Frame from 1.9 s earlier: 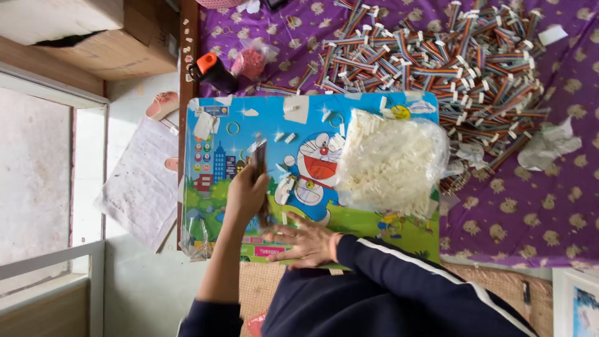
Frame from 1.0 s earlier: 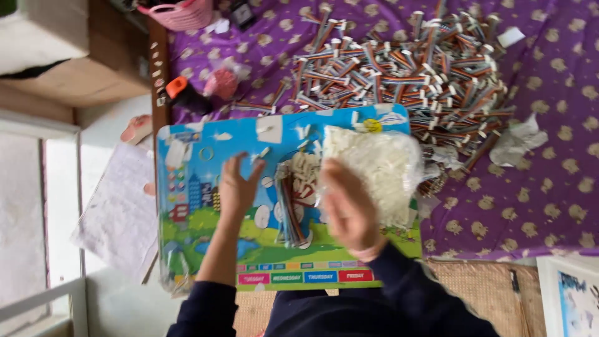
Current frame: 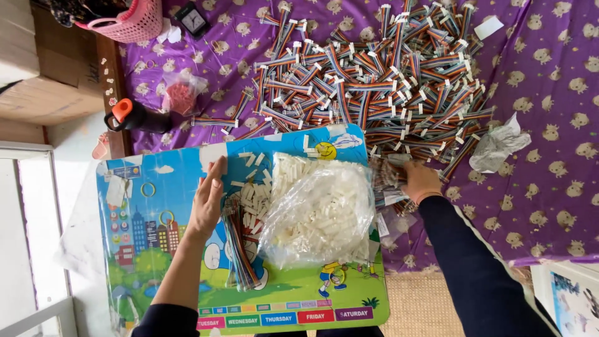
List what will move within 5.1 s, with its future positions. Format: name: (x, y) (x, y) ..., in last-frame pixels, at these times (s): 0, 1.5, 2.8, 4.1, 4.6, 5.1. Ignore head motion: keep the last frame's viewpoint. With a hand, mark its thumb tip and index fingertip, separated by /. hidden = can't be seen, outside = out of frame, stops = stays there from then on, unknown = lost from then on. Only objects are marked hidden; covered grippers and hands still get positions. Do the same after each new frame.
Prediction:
clear bag of white connectors: (316, 210) (316, 210) (316, 210) (316, 210) (316, 210) (307, 220)
large bundle of reddish multicolored wires: (391, 175) (290, 257) (275, 271) (210, 274) (224, 254) (248, 245)
gray-blue paper wrapper: (393, 221) (279, 324) (207, 307) (136, 292) (107, 284) (120, 255)
left hand: (216, 180)/(221, 157) (245, 336)/(258, 333) (199, 302)/(199, 305) outside (88, 319)/(85, 316) (88, 223)/(102, 220)
right hand: (402, 186)/(406, 167) (298, 240)/(285, 278) (224, 284)/(242, 261) (199, 256)/(184, 275) (228, 232)/(182, 247) (275, 242)/(340, 193)

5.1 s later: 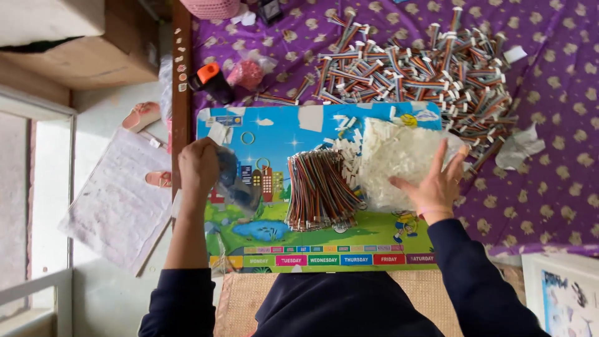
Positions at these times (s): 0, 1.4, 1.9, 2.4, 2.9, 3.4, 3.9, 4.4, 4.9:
clear bag of white connectors: (407, 164) (408, 130) stops
large bundle of bluish multicolored wires: hidden (443, 190) (441, 179) (485, 171) (447, 157) (486, 146) (446, 166) (504, 169) (412, 223)
gray-blue paper wrapper: (234, 183) (300, 233) (306, 223) (391, 254) (383, 268) (375, 282) (391, 252) (272, 280) (212, 288)
white printed paper wrapper: hidden hidden hidden (464, 210) (433, 204) (440, 180) (415, 206) (278, 222) (202, 234)
left hand: (210, 150)/(219, 151) (316, 182)/(313, 189) (315, 179)/(311, 194) (441, 198)/(447, 193) (423, 215)/(423, 211) (391, 251)/(389, 256) (400, 193)/(395, 203) (230, 217)/(238, 236) (159, 237)/(168, 258)
right hand: (388, 175)/(447, 138) (463, 182)/(460, 171) (435, 201)/(435, 198) (464, 183)/(445, 181) (415, 173)/(412, 173) (455, 143)/(447, 144) (419, 167)/(399, 159) (473, 166)/(464, 169) (423, 211)/(399, 219)

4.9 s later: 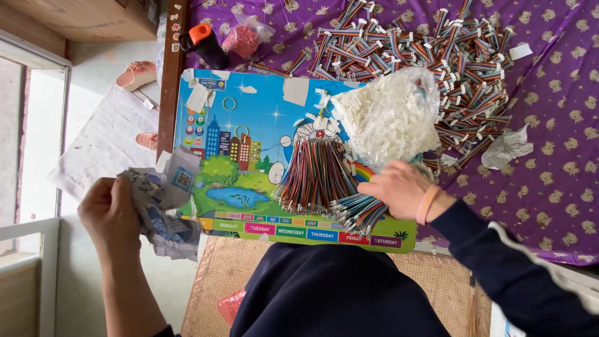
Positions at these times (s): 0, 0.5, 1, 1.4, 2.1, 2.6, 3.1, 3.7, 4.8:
clear bag of white connectors: (389, 116) (389, 116) (389, 116) (375, 109) (375, 122) (380, 127) (378, 123) stops
large bundle of bluish multicolored wires: (376, 199) (272, 176) (257, 162) (257, 162) (276, 158) (268, 140) stops
gray-blue paper wrapper: (171, 234) (154, 266) hidden hidden hidden hidden hidden hidden hidden
white printed paper wrapper: (167, 183) (152, 216) (168, 159) hidden hidden hidden hidden hidden hidden
rainbow ribbon cable: hidden hidden hidden hidden hidden (260, 166) (265, 161) (320, 143) (302, 167)
handful of white connectors: hidden hidden hidden hidden hidden hidden (392, 136) (337, 191) (363, 199)
left hand: (123, 180)/(130, 200) (115, 216)/(124, 225) (150, 148)/(152, 154) (145, 132)/(144, 132) (283, 171)/(263, 150) (262, 170)/(260, 168) (258, 177)/(254, 179) (316, 179)/(321, 165) (303, 133)/(310, 141)
right hand: (389, 189)/(366, 195) (285, 171)/(249, 173) (397, 101)/(394, 95) (378, 117)/(386, 95) (360, 131)/(373, 109) (367, 116)/(371, 115) (396, 119)/(391, 119) (318, 167)/(311, 176) (337, 188)/(334, 200)

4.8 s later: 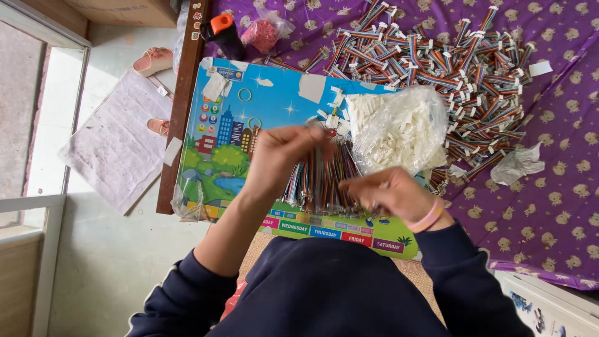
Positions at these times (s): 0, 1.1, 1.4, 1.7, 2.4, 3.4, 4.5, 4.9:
rainbow ribbon cable: (320, 164) (306, 187) (309, 197) (302, 195) (287, 191) (283, 193) (286, 198) (284, 193)
handful of white connectors: (376, 201) (366, 166) (370, 176) (374, 174) (373, 181) (376, 187) (374, 181) (359, 180)
left hand: (325, 130)/(330, 139) (333, 160)/(336, 164) (343, 180)/(344, 183) (341, 182)/(339, 186) (330, 187)/(330, 186) (328, 192)/(329, 190) (334, 181)/(334, 196) (326, 184)/(320, 198)
right hand: (351, 188)/(347, 200) (358, 137)/(336, 139) (351, 162)/(344, 154) (351, 157)/(351, 160) (350, 169)/(340, 164) (348, 178)/(339, 171) (341, 177)/(339, 174) (328, 183)/(327, 179)

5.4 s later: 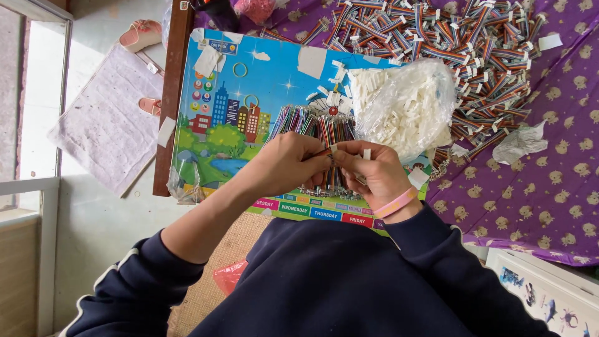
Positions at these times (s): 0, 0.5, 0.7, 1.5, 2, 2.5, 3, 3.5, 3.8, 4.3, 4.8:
rainbow ribbon cable: (314, 155) (270, 101) stops
rainbow ribbon cable: hidden hidden hidden (313, 153) (362, 134) (334, 145) (332, 146) (329, 197) (329, 198) (319, 196) (316, 195)
handful of white connectors: (363, 164) (377, 152) (350, 170) (350, 188) (382, 189) (384, 184) (386, 179) (389, 173) (386, 172) (383, 174) (380, 176)
left hand: (328, 161)/(321, 178) (270, 153)/(264, 153) (272, 146)/(266, 153) (322, 163)/(328, 175) (308, 140)/(320, 144) (344, 135)/(347, 150) (336, 93)/(347, 99) (367, 162)/(367, 172) (368, 166)/(368, 178) (364, 169)/(362, 179) (357, 168)/(356, 177)
right hand: (334, 155)/(335, 151) (370, 123)/(357, 126) (329, 140)/(320, 150) (328, 173)/(329, 184) (363, 168)/(365, 183) (343, 190)/(349, 203) (348, 195)/(344, 206) (367, 139)/(360, 150) (368, 143)/(362, 150) (366, 145)/(360, 151) (364, 147)/(359, 159)

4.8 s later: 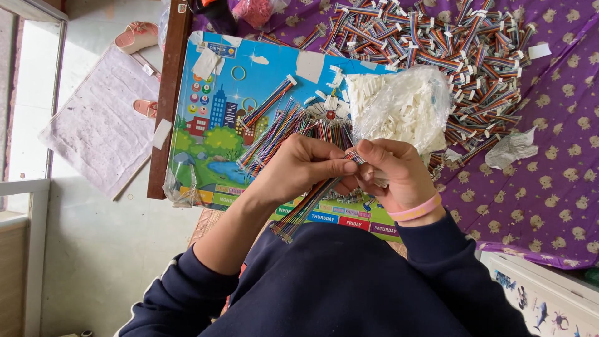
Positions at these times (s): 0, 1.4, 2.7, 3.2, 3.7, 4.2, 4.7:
rainbow ribbon cable: (315, 195) (328, 195) (296, 192) (301, 188) (297, 185) stops
handful of white connectors: (378, 176) (370, 155) (375, 173) (379, 182) (386, 187) stops
left hand: (357, 168)/(355, 176) (361, 172)/(365, 176) (337, 190)/(340, 195) (346, 179)/(348, 183) (338, 184)/(339, 189) (336, 187)/(338, 192) (338, 187)/(338, 194)
right hand: (363, 147)/(358, 159) (370, 137)/(364, 133) (348, 168)/(345, 170) (352, 180)/(342, 164) (361, 180)/(348, 166) stops

